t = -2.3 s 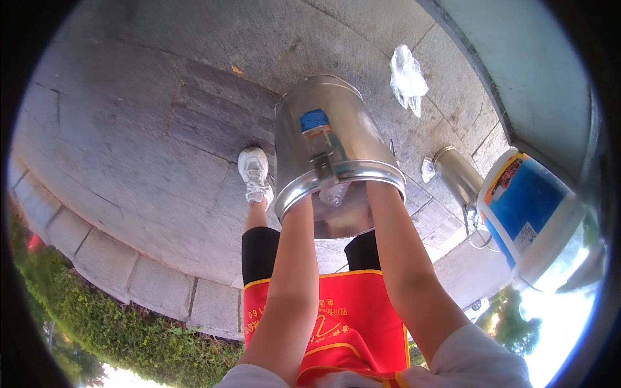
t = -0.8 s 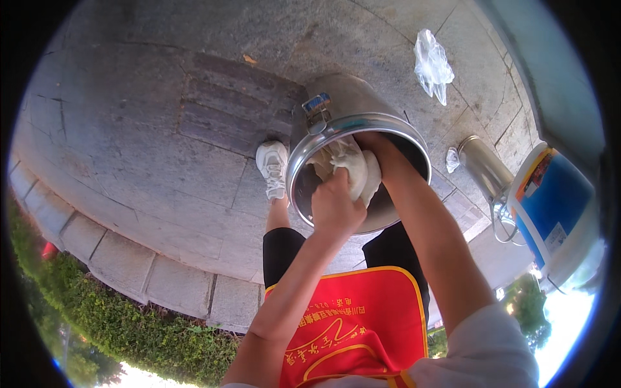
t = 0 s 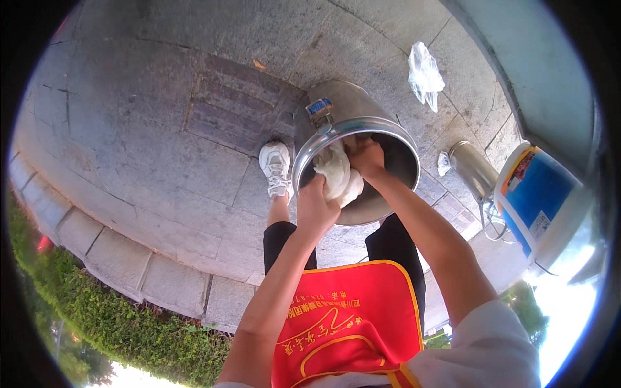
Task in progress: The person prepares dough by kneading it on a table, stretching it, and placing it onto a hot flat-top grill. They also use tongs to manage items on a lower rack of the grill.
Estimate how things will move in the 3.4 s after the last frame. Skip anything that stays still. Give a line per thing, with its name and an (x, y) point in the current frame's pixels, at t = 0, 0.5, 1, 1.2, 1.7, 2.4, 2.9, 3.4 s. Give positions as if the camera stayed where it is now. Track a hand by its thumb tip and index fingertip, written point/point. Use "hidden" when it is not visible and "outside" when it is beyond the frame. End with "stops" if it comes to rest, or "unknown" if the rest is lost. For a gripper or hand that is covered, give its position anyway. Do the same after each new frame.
large lump of dough: (337, 173) (350, 190) (356, 210) (356, 214) (399, 265) outside hidden hidden
left hand: (329, 197)/(328, 187) (354, 233)/(360, 219) (345, 263)/(336, 227) (327, 235)/(307, 205) (396, 183)/(410, 177) unknown
right hand: (341, 156)/(353, 139) (327, 135)/(326, 138) (359, 174)/(353, 167) (378, 208)/(361, 189) (412, 312)/(393, 277) unknown

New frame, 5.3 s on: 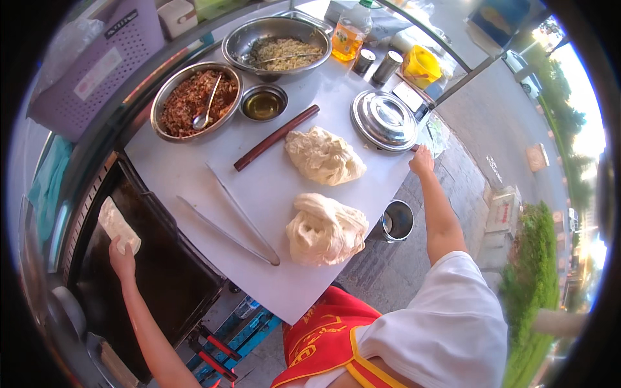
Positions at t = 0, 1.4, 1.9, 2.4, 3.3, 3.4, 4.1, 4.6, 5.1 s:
rectangular raw flatbread: (118, 226) (150, 244) (151, 246) (134, 274) stops
wooden-handled metal scraper: (415, 147) (155, 203) (157, 222) (264, 172) (254, 183) stops
long metal tongs: (236, 221) (236, 221) (236, 221) (236, 221) (214, 194) (225, 216) (309, 354) (306, 354) (249, 253)
grill rack drawer with red handle: (209, 341) (209, 341) (209, 341) (209, 341) (199, 346) (195, 344) (253, 384) (250, 385) (201, 339)
left hand: (127, 244)/(119, 236) (165, 240)/(139, 240) (167, 252)/(140, 237) (170, 363)/(155, 352) (228, 363)/(224, 353) (241, 369)/(236, 360) outside outside (251, 371)/(246, 363)
right hand: (414, 158)/(422, 145) (173, 186)/(159, 188) (163, 218)/(151, 215) (267, 188)/(264, 177) (252, 231)/(251, 202) (274, 255)/(267, 231) (334, 353)/(324, 348) (331, 353)/(323, 350) (271, 277)/(274, 249)

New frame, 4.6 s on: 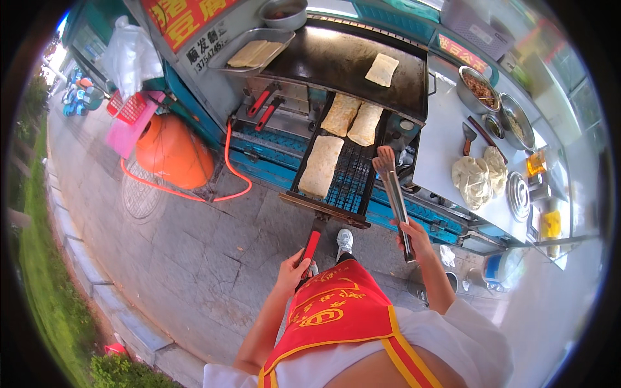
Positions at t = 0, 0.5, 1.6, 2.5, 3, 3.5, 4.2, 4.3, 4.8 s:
wooden-handled metal scraper: (468, 138) (468, 138) (468, 138) (444, 125) (458, 126) stops
long metal tongs: (395, 201) (442, 141) (440, 130) stops
grill rack drawer with red handle: (340, 158) (358, 120) stops
dark wooden rolling pin: (487, 139) (487, 139) (487, 139) (519, 170) (528, 171) stops
left hand: (308, 259)/(309, 248) (327, 170)/(329, 167) (462, 161)/(463, 151) (438, 138)/(437, 123) (474, 165)/(474, 153) (476, 195)/(470, 168) (471, 149)/(464, 151) (479, 162)/(472, 158) (465, 165)/(463, 154)
right hand: (402, 223)/(395, 221) (431, 162)/(447, 159) (499, 226)/(504, 219) (518, 190)/(517, 185) (526, 189)/(528, 183) (505, 180)/(509, 167) (484, 157)/(477, 159) (485, 163)/(482, 159) (468, 161)/(469, 154)

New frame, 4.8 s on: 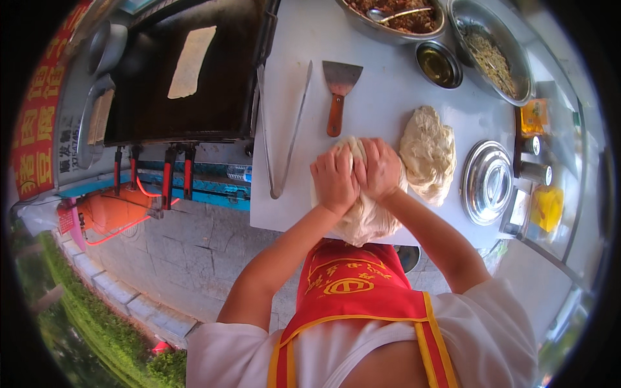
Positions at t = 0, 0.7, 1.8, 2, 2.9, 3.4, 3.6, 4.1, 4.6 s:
large lump of dough: (361, 194) (359, 206) (345, 207) (343, 208) (341, 189) (324, 188) (334, 180) (331, 194) (332, 202)
left hand: (354, 164)/(348, 145) (359, 213)/(349, 192) (362, 206)/(359, 190) (356, 221)/(356, 195) (360, 163)/(351, 149) (356, 193)/(364, 177) (371, 166)/(377, 148) (308, 206)/(341, 167) (315, 213)/(324, 183)
right hand: (357, 158)/(362, 141) (358, 216)/(365, 188) (365, 202)/(373, 189) (356, 218)/(368, 194) (360, 211)/(369, 200) (355, 194)/(371, 180) (369, 170)/(384, 157) (339, 227)/(354, 214) (363, 225)/(379, 206)

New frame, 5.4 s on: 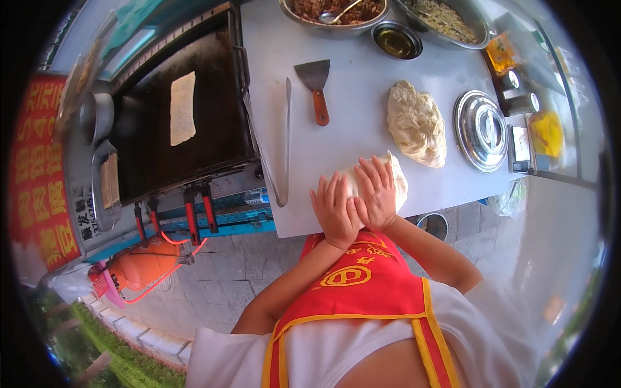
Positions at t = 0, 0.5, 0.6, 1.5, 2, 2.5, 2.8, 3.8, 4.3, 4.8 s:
large lump of dough: (367, 192) (357, 166) (358, 169) (346, 175) (346, 177) (334, 202) (328, 184) (343, 187) (336, 176) (336, 176)
smaller lump of dough: (416, 123) (416, 123) (416, 123) (416, 123) (416, 123) (416, 123) (416, 123) (416, 123) (420, 144) (413, 145)
left hand: (350, 195)/(343, 174) (334, 148)/(326, 136) (336, 157)/(329, 146) (366, 154)/(359, 138) (314, 173)/(316, 173) (349, 210)/(348, 187) (346, 171)/(342, 146) (347, 140)/(342, 129) (410, 115)/(404, 115) (415, 134)/(404, 118)
right hand: (355, 193)/(359, 165) (346, 134)/(347, 123) (354, 131)/(358, 124) (369, 156)/(379, 139) (359, 158)/(359, 144) (346, 201)/(355, 175) (348, 167)/(353, 143) (367, 151)/(376, 133) (434, 144)/(431, 131) (414, 126)/(412, 109)

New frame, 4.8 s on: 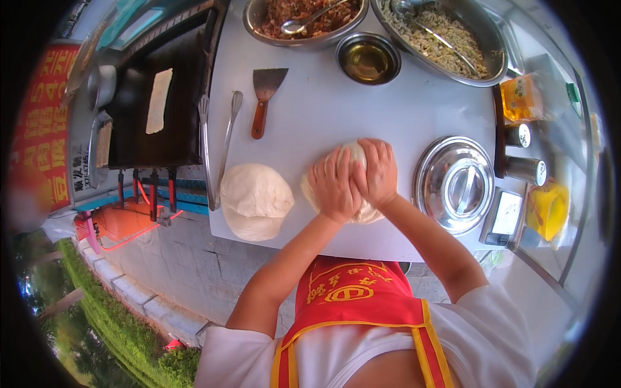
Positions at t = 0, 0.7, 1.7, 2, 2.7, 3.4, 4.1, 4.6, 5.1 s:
smaller lump of dough: (347, 184) (347, 182) (354, 178) (349, 190) (345, 172) (338, 170) (333, 207) (360, 170) (336, 223)
left hand: (355, 172)/(348, 151) (360, 187)/(353, 166) (332, 166)/(331, 169) (371, 171)/(363, 168) (361, 131)/(352, 120) (338, 165)/(332, 135) (337, 221)/(349, 194) (350, 159)/(352, 146) (344, 235)/(337, 212)
right hand: (357, 164)/(363, 143) (360, 179)/(372, 164) (356, 152)/(358, 135) (367, 165)/(373, 150) (362, 118)/(363, 119) (362, 140)/(363, 134) (350, 203)/(358, 186) (341, 122)/(347, 125) (333, 223)/(347, 199)

